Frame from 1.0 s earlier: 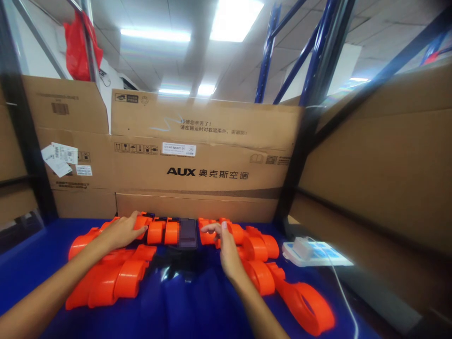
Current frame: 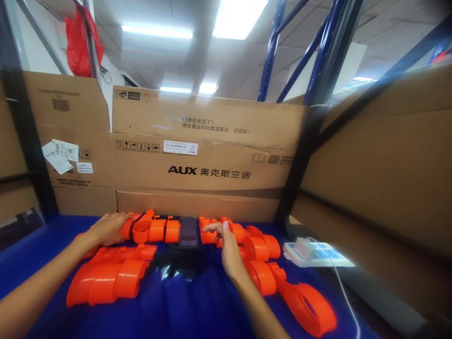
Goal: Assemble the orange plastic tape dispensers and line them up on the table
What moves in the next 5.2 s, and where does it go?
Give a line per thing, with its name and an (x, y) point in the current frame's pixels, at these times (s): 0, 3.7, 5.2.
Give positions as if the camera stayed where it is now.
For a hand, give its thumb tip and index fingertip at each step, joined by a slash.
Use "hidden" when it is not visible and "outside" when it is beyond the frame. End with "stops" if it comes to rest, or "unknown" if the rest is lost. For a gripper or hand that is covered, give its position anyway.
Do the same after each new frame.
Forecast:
orange tape dispenser: hidden (152, 244) (180, 263)
right hand: (226, 222)/(204, 229) (172, 253)/(174, 251) (198, 230)/(193, 227)

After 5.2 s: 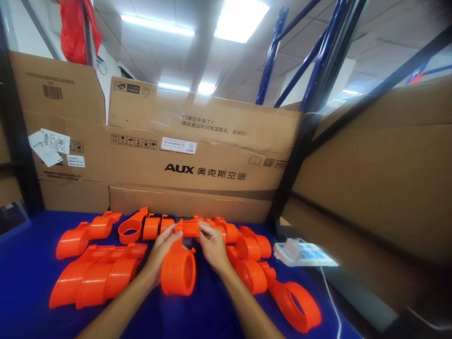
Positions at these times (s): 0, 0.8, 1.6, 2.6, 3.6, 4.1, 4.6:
orange tape dispenser: (179, 263) (181, 269) (180, 260) (179, 264) (179, 261) (175, 259) (171, 257)
small metal blade: hidden (208, 221) (200, 222) (201, 226) (184, 221) (181, 219) (178, 217)
left hand: (183, 232)/(183, 226) (187, 236)/(183, 222) (177, 228)/(176, 219) (182, 231)/(180, 219) (179, 228)/(176, 217) unknown
right hand: (194, 229)/(189, 226) (207, 223)/(211, 210) (205, 223)/(206, 217) (203, 227)/(205, 226) (194, 232)/(190, 223) (185, 269)/(190, 259) (202, 231)/(203, 231)

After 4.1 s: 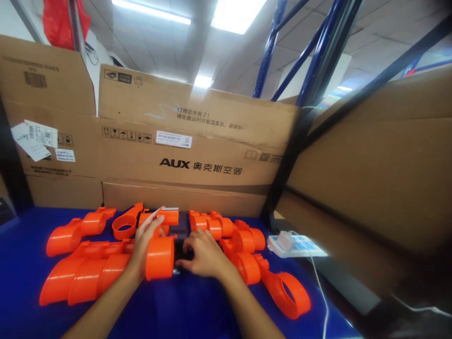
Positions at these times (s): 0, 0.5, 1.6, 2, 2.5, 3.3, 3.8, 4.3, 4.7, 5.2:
orange tape dispenser: (170, 252) (166, 250) (165, 253) (170, 254) (171, 260) (172, 263) stops
black plastic piece: hidden (193, 217) (175, 217) (175, 219) (176, 221) stops
blue plastic side piece: hidden hidden hidden hidden (207, 234) (202, 220) (199, 221) (192, 223) (189, 228) (188, 228)
right hand: (181, 262)/(186, 252) (197, 224)/(198, 224) (205, 237)/(204, 238) (214, 259)/(206, 248) (206, 234)/(198, 232) (201, 220)/(201, 208) (196, 223)/(193, 217) (192, 225)/(192, 223) (189, 232)/(192, 237) (188, 235)/(192, 242)

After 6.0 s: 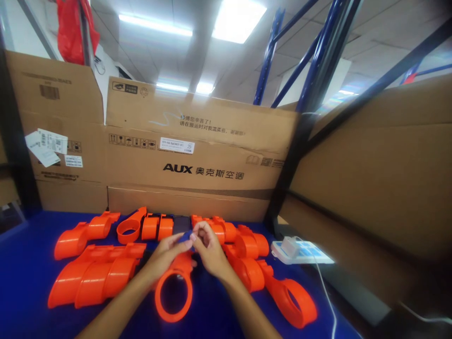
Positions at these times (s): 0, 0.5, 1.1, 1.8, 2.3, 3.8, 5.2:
orange tape dispenser: (176, 285) (171, 265) (171, 268) (179, 270) (187, 271) (173, 235) (172, 225)
blue plastic side piece: (186, 237) (169, 221) (172, 223) (173, 225) (176, 228) hidden hidden
blue plastic side piece: hidden hidden hidden (202, 233) (197, 232) (191, 240) (193, 203)
left hand: (192, 240)/(197, 233) (174, 222)/(179, 224) (176, 224)/(182, 222) (180, 228)/(186, 222) (181, 230)/(185, 220) (184, 238)/(178, 222) (169, 224)/(168, 211)
right hand: (192, 234)/(194, 232) (196, 264)/(204, 268) (201, 257)/(203, 261) (203, 226)/(202, 234) (202, 226)/(196, 222) (186, 252)/(191, 225) (216, 224)/(201, 221)

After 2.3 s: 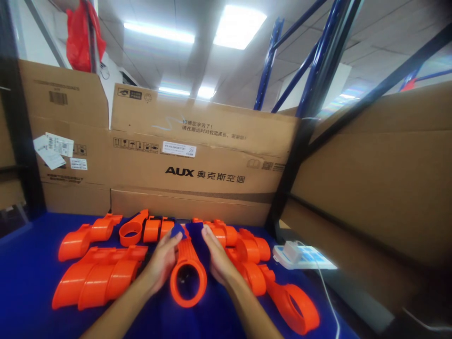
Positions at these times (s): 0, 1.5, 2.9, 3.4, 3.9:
orange tape dispenser: (188, 274) (175, 238) (174, 228) (114, 211) (110, 221)
blue plastic side piece: (198, 235) (193, 243) (194, 206) (125, 201) (119, 211)
left hand: (183, 233)/(186, 223) (185, 241)/(180, 225) (171, 227)/(169, 214) (114, 204)/(109, 204) (116, 213)/(106, 212)
right hand: (204, 230)/(197, 225) (187, 256)/(192, 228) (217, 228)/(202, 224) (214, 228)/(199, 229) (213, 228)/(197, 234)

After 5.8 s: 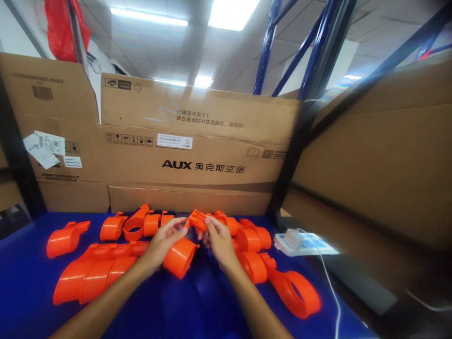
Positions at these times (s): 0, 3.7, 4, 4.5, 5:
orange tape dispenser: (184, 250) hidden hidden (176, 264) (177, 266)
right hand: (206, 218)/(199, 224) (186, 252)/(200, 252) (191, 236)/(200, 242) (205, 220)/(203, 221) (203, 221)/(202, 224)

